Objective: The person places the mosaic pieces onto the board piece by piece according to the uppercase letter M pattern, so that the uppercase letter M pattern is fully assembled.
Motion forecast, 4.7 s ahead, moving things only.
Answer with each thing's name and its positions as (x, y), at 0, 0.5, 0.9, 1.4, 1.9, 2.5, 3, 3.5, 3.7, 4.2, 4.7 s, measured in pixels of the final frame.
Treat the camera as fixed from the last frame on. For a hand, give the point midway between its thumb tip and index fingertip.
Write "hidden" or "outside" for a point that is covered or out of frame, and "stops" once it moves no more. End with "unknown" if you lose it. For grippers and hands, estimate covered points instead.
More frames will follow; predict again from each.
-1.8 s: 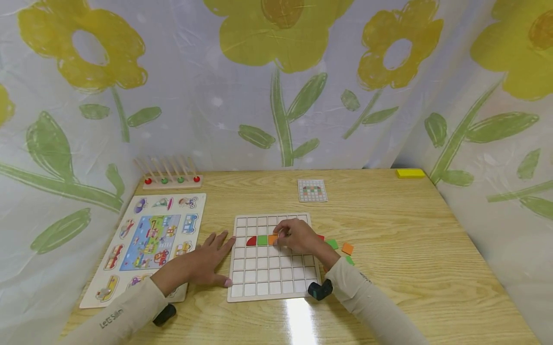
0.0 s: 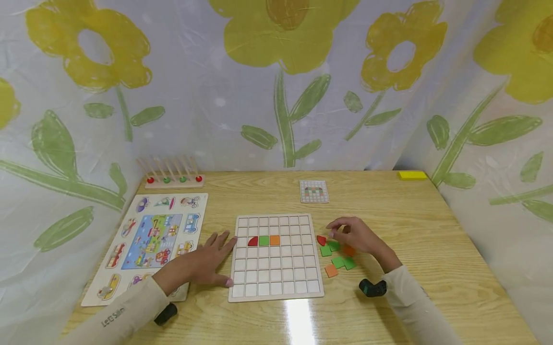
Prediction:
green square mosaic tile: (334, 245) (334, 245) (334, 245) (334, 245) (334, 245) (334, 246) (335, 245) (335, 240) (334, 239) (332, 234) (327, 232)
right hand: (321, 230) (323, 241) (323, 244) (323, 244) (322, 244) (322, 244) (322, 245) (322, 241) (321, 241) (320, 236) (316, 233)

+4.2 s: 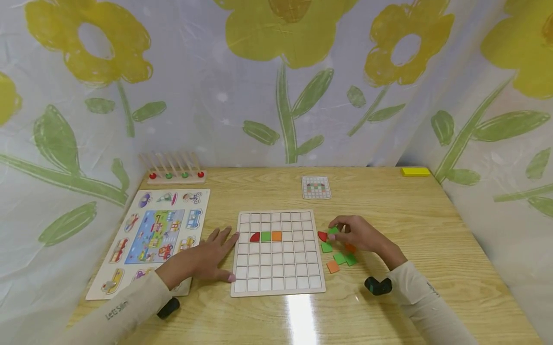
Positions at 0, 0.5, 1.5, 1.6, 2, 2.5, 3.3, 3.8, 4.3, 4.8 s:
green square mosaic tile: (334, 231) (329, 228) (319, 226) (318, 227) (313, 227) (309, 228) (299, 232) (293, 234) (288, 234) (288, 235)
right hand: (321, 233) (318, 230) (310, 226) (308, 227) (304, 229) (299, 229) (291, 232) (286, 234) (281, 234) (280, 234)

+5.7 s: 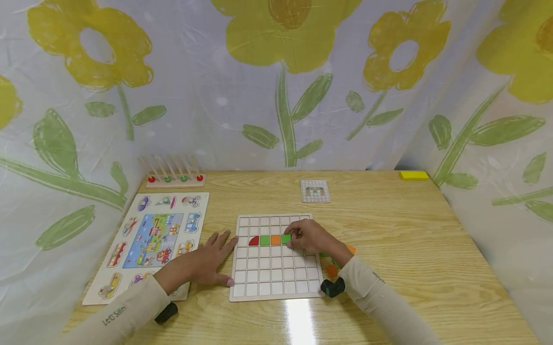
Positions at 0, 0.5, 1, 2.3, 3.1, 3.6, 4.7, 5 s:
right hand: (279, 239) (279, 238) (288, 224) (314, 236) stops

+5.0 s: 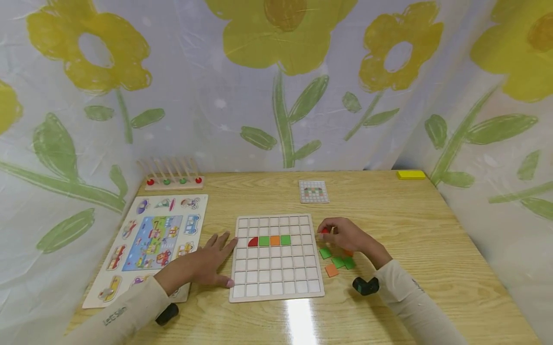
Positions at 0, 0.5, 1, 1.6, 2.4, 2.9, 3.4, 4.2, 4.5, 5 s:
red quarter-circle mosaic tile: (325, 231) (323, 229) (317, 233) (318, 233) (313, 236) (313, 235) (311, 237) (303, 236) (301, 236) (298, 237)
right hand: (312, 234) (308, 232) (306, 233) (306, 236) (305, 236) (304, 236) (303, 237) (295, 237) (293, 237) (290, 237)

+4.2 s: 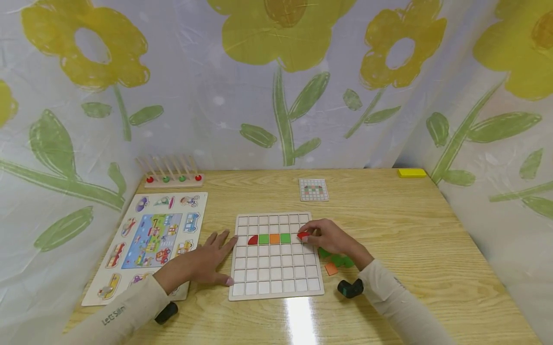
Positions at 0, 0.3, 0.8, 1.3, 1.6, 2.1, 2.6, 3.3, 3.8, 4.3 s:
right hand: (294, 235) (292, 235) (290, 235) (289, 238) (289, 239) (291, 239) (291, 238) (291, 236) (298, 231) (310, 232)

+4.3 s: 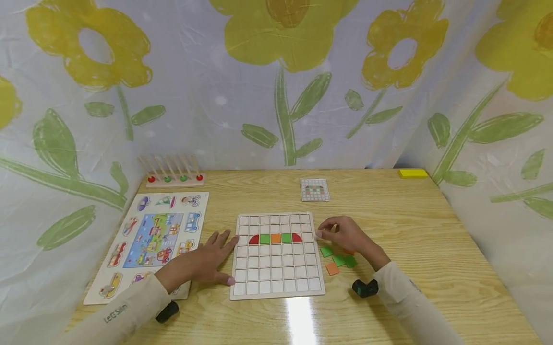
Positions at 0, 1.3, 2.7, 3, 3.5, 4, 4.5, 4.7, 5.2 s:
green square mosaic tile: (326, 251) (327, 251) (323, 244) (318, 242) (313, 241) (308, 239) (304, 239) (299, 241) (291, 241)
right hand: (311, 232) (318, 251) (314, 242) (309, 240) (304, 239) (300, 237) (294, 241) (290, 241) (284, 241)

